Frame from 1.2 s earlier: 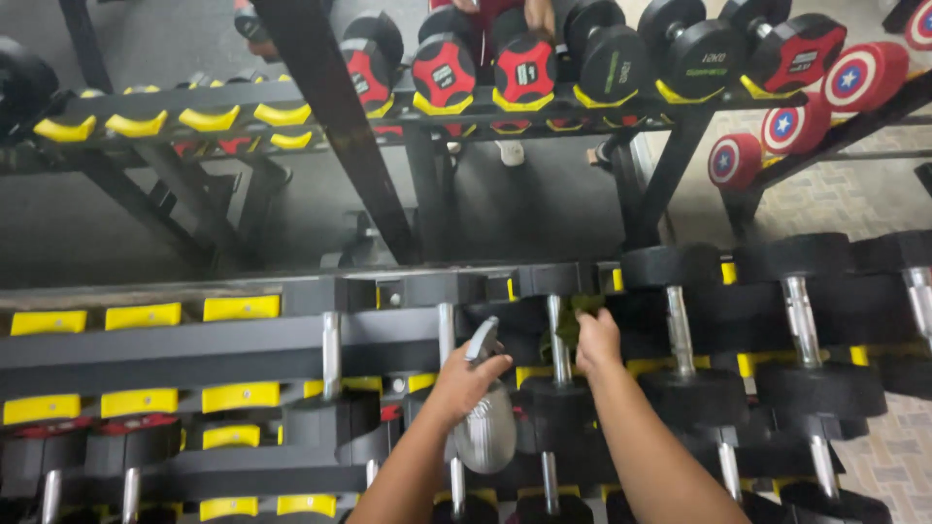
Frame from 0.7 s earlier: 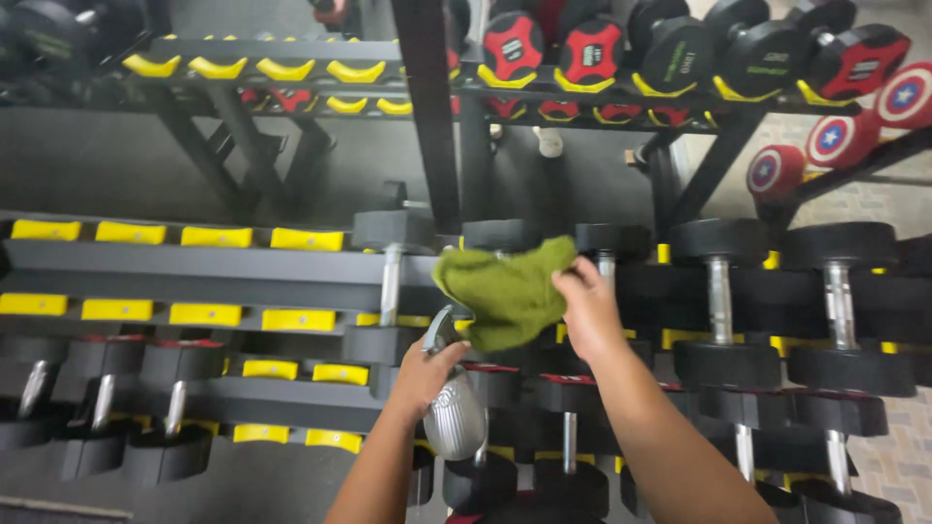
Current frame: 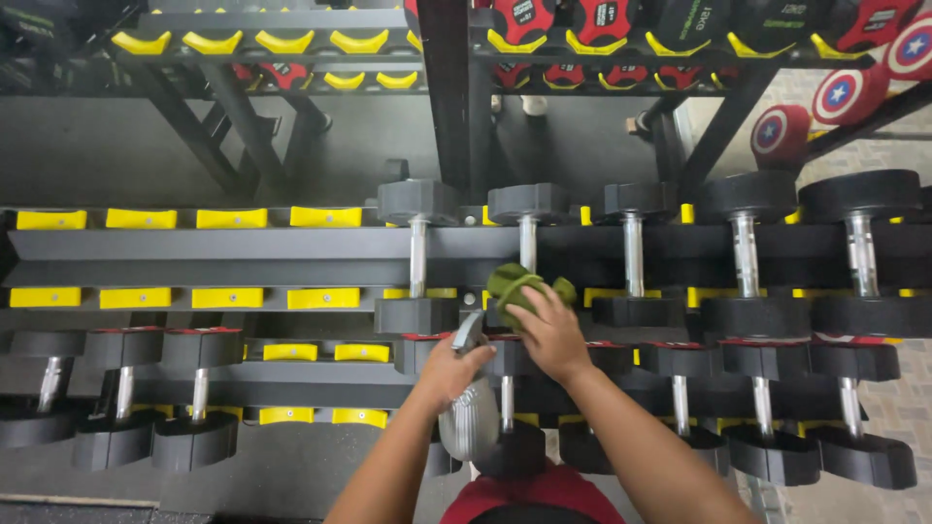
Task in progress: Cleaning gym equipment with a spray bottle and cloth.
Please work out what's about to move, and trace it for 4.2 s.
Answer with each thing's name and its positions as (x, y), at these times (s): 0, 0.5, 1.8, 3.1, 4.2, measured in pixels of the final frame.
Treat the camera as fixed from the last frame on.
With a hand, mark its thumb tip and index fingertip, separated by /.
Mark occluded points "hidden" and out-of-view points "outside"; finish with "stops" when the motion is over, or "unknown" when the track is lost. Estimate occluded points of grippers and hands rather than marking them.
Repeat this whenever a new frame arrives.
clear ribbed spray bottle: (469, 403) (521, 408) (448, 401) (472, 383) (427, 367)
green cleaning cloth: (524, 291) (576, 286) (503, 294) (558, 324) (545, 325)
left hand: (490, 352)/(483, 347) (548, 358)/(532, 351) (481, 354)/(471, 342) (522, 354)/(515, 342) (471, 337)/(466, 331)
right hand: (522, 334)/(510, 309) (577, 312)/(577, 294) (505, 330)/(498, 310) (537, 346)/(542, 336) (556, 318)/(545, 312)

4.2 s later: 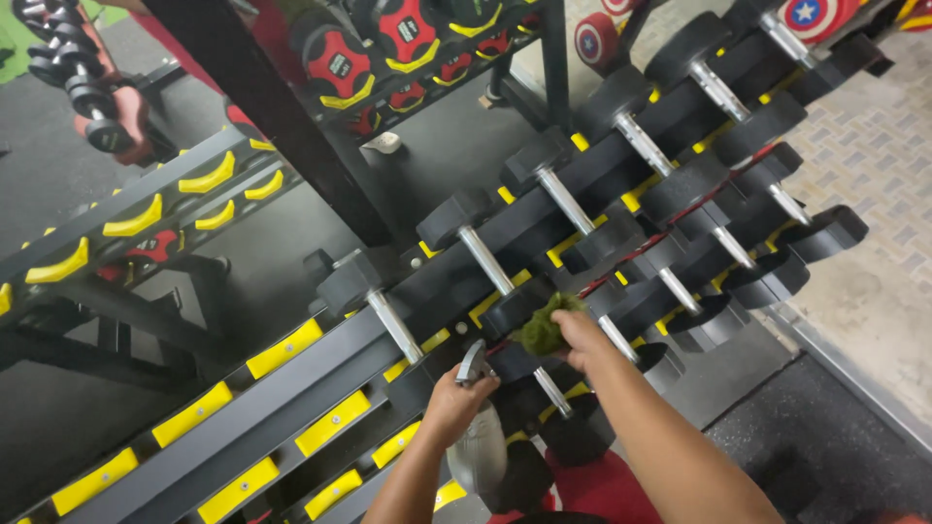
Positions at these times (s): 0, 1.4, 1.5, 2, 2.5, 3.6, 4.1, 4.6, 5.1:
clear ribbed spray bottle: (476, 432) (500, 358) (499, 346) (514, 334) (522, 314) (509, 343) (530, 316) (497, 344) (479, 354)
green cleaning cloth: (546, 326) (539, 297) (554, 286) (507, 226) (523, 228) (511, 220) (535, 215) (448, 234) (501, 244)
left hand: (496, 381)/(488, 379) (515, 306)/(503, 301) (515, 294)/(506, 291) (525, 281)/(511, 279) (534, 261)/(519, 264) (521, 289)/(509, 285) (532, 265)/(525, 273) (491, 292)/(481, 294) (469, 302)/(463, 300)
right hand: (551, 315)/(539, 315) (549, 303)/(556, 285) (560, 289)/(561, 259) (518, 214)/(525, 207) (529, 210)/(518, 214) (526, 208)/(530, 197) (537, 207)/(536, 208) (481, 260)/(469, 246) (482, 276)/(482, 265)

